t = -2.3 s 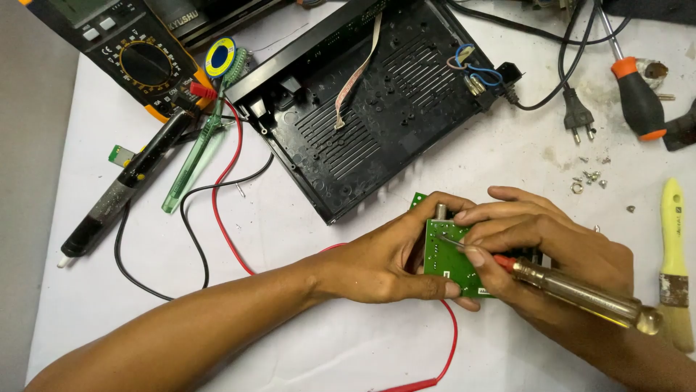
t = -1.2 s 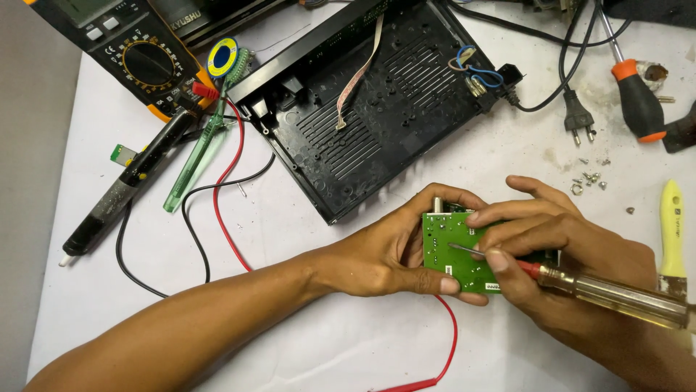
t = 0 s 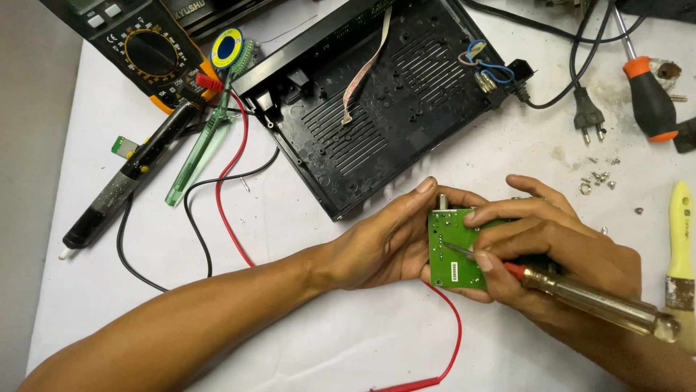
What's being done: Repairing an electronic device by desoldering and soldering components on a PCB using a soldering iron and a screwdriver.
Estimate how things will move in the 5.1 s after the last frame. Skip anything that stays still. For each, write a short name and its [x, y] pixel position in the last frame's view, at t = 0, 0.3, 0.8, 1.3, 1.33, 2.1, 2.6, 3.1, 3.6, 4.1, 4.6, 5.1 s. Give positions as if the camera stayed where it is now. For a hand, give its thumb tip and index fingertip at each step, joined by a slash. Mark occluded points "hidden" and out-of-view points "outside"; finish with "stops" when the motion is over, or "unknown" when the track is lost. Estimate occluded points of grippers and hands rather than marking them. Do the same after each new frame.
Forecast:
green circuit board with white labels: [483, 248] [482, 248] [482, 245] [481, 249] [482, 249] [480, 245] [488, 213] [484, 218] [483, 206] [481, 202] stops
clear-handled tester screwdriver with red collar: [560, 287] [560, 287] [558, 275] [558, 285] [558, 286] [549, 283] [594, 294] [571, 324] [563, 306] [558, 296] [555, 293] [553, 290]
left hand: [436, 183]/[495, 214] [436, 184]/[491, 213] [435, 182]/[490, 211] [437, 185]/[492, 214] [437, 185]/[491, 214] [437, 185]/[492, 214] [444, 200]/[455, 192] [447, 208]/[468, 194] [448, 198]/[468, 191] [445, 194]/[465, 185] stops
right hand: [478, 256]/[490, 266] [478, 257]/[489, 267] [478, 251]/[489, 249] [479, 257]/[488, 264] [479, 256]/[488, 262] [477, 252]/[488, 256] [510, 239]/[528, 265] [503, 286]/[492, 293] [501, 271]/[526, 277] [491, 258]/[527, 269] [494, 252]/[512, 263] [488, 253]/[510, 262]

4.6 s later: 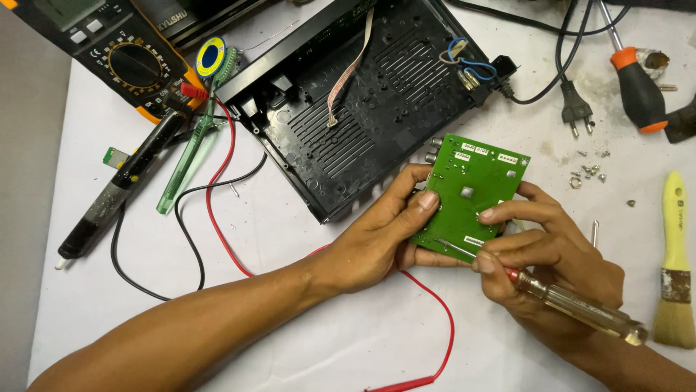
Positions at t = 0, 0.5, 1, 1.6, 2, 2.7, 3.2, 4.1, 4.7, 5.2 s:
green circuit board with white labels: [469, 199] [469, 199] [469, 201] [468, 201] [471, 202] [469, 200] [469, 198] [472, 201] [474, 213] [468, 212]
clear-handled tester screwdriver with red collar: [543, 291] [541, 288] [542, 294] [537, 292] [548, 294] [570, 288] [582, 307] [578, 289] [582, 239] [568, 246]
left hand: [432, 196]/[453, 184] [433, 194]/[455, 184] [433, 195]/[455, 185] [432, 196]/[455, 184] [434, 196]/[457, 186] [432, 193]/[455, 182] [431, 192]/[456, 175] [441, 205]/[463, 184] [446, 214]/[470, 184] [446, 210]/[470, 193]
right hand: [481, 251]/[500, 262] [476, 252]/[497, 261] [479, 253]/[496, 264] [475, 255]/[496, 264] [482, 254]/[502, 265] [496, 248]/[486, 270] [512, 272]/[516, 303] [504, 259]/[501, 270] [510, 257]/[512, 249] [495, 256]/[492, 245]

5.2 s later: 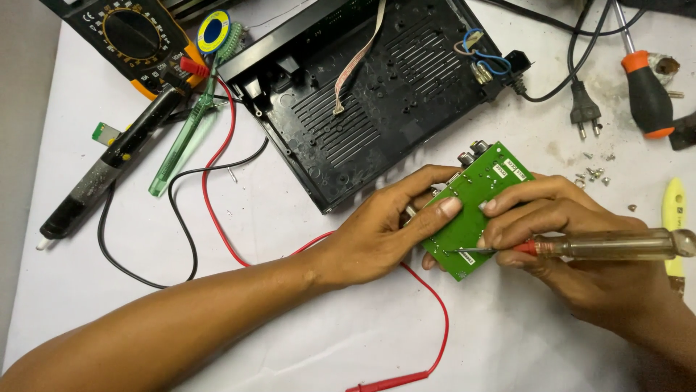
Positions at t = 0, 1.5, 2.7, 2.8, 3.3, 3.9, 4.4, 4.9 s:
clear-handled tester screwdriver with red collar: [576, 247] [570, 250] [570, 255] [568, 256] [571, 250] [569, 245] [566, 233] [557, 235]
right hand: [500, 255]/[498, 243] [498, 253]/[497, 246] [496, 258]/[496, 254] [494, 257]/[493, 253] [499, 252]/[502, 249] [500, 248]/[494, 241] [488, 236]/[494, 228] [482, 239]/[491, 232]

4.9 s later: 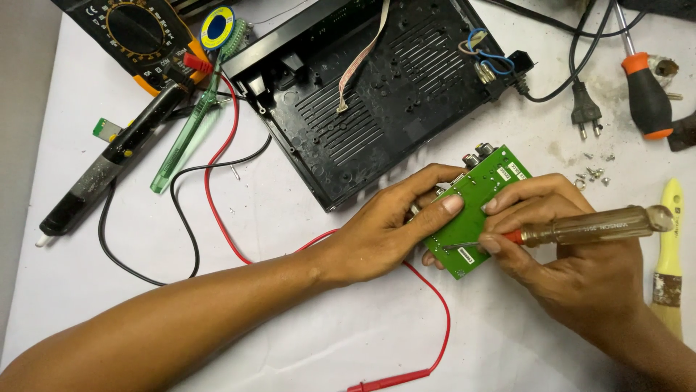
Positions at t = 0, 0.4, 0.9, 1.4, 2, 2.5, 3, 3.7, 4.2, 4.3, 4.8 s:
green circuit board with white labels: [477, 210] [474, 209] [473, 210] [475, 212] [474, 213] [473, 211] [472, 213] [478, 218] [477, 224] stops
clear-handled tester screwdriver with red collar: [558, 232] [561, 231] [558, 240] [542, 249] [553, 246] [553, 245] [550, 247] [616, 226] outside [692, 258] [645, 308]
left hand: [457, 202]/[480, 187] [446, 191]/[478, 189] [444, 189]/[477, 187] [445, 192]/[476, 183] [444, 192]/[476, 186] [445, 191]/[477, 183] [444, 193]/[477, 184] [444, 195]/[476, 189] [451, 210]/[450, 196] [453, 211]/[449, 194] [463, 224]/[455, 202]
right hand: [483, 236]/[492, 229] [493, 234]/[489, 226] [489, 236]/[485, 233] [478, 246]/[476, 238] [484, 242]/[482, 237] [485, 240]/[482, 233] [483, 243]/[478, 236] [566, 215]/[572, 210] [652, 222]/[636, 213] [662, 245]/[647, 231] [612, 280]/[618, 262]

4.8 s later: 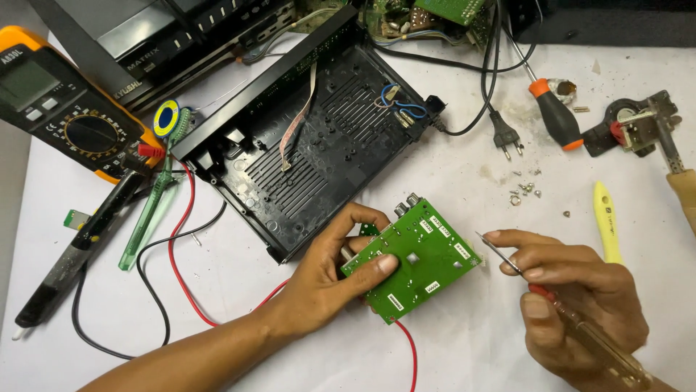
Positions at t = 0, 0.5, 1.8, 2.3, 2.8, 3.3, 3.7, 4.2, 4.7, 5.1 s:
green circuit board with white labels: [411, 259] [408, 264] [377, 294] [371, 293] [368, 295] [368, 298] [369, 299] [370, 302] [369, 300] [370, 306]
clear-handled tester screwdriver with red collar: [565, 315] [547, 328] [510, 344] [493, 342] [487, 342] [488, 343] [490, 346] [498, 353] [531, 324] [542, 278]
left hand: [392, 261]/[388, 239] [396, 271]/[395, 237] [378, 293]/[384, 212] [361, 283]/[417, 237] [359, 283]/[415, 243] [360, 286]/[418, 247] [362, 289]/[420, 248] [361, 291]/[419, 250] [360, 286]/[420, 248] [364, 265]/[425, 256]
right hand: [534, 293]/[540, 274] [510, 305]/[515, 283] [475, 324]/[473, 309] [455, 328]/[452, 294] [456, 337]/[452, 299] [458, 341]/[451, 298] [461, 332]/[457, 305] [479, 327]/[455, 308] [482, 318]/[485, 284] [515, 287]/[492, 276]

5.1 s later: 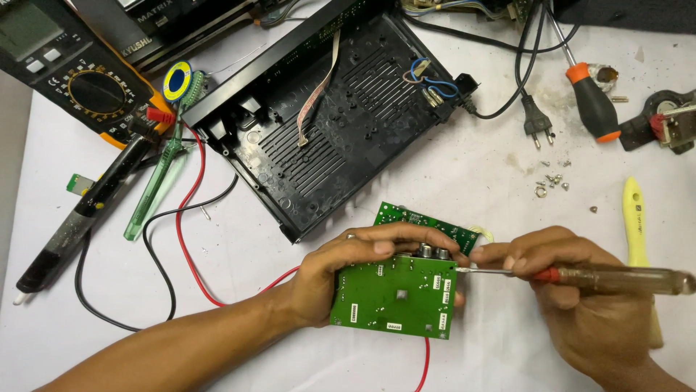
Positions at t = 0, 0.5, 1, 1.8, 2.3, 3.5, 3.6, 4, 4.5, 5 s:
clear-handled tester screwdriver with red collar: [579, 277] [567, 274] [561, 273] [569, 273] [571, 278] [557, 285] [556, 286] [571, 294] [565, 291] [545, 302]
left hand: [390, 251]/[452, 246] [394, 245]/[452, 245] [396, 247]/[450, 247] [397, 245]/[450, 252] [397, 242]/[449, 253] stops
right hand: [549, 284]/[520, 271] [518, 272]/[511, 265] [512, 272]/[504, 266] [514, 275]/[504, 269] [516, 277]/[507, 269] [505, 282]/[497, 276] [504, 283]/[496, 277] [512, 290]/[509, 283] [513, 285]/[504, 280] [494, 295]/[488, 284]

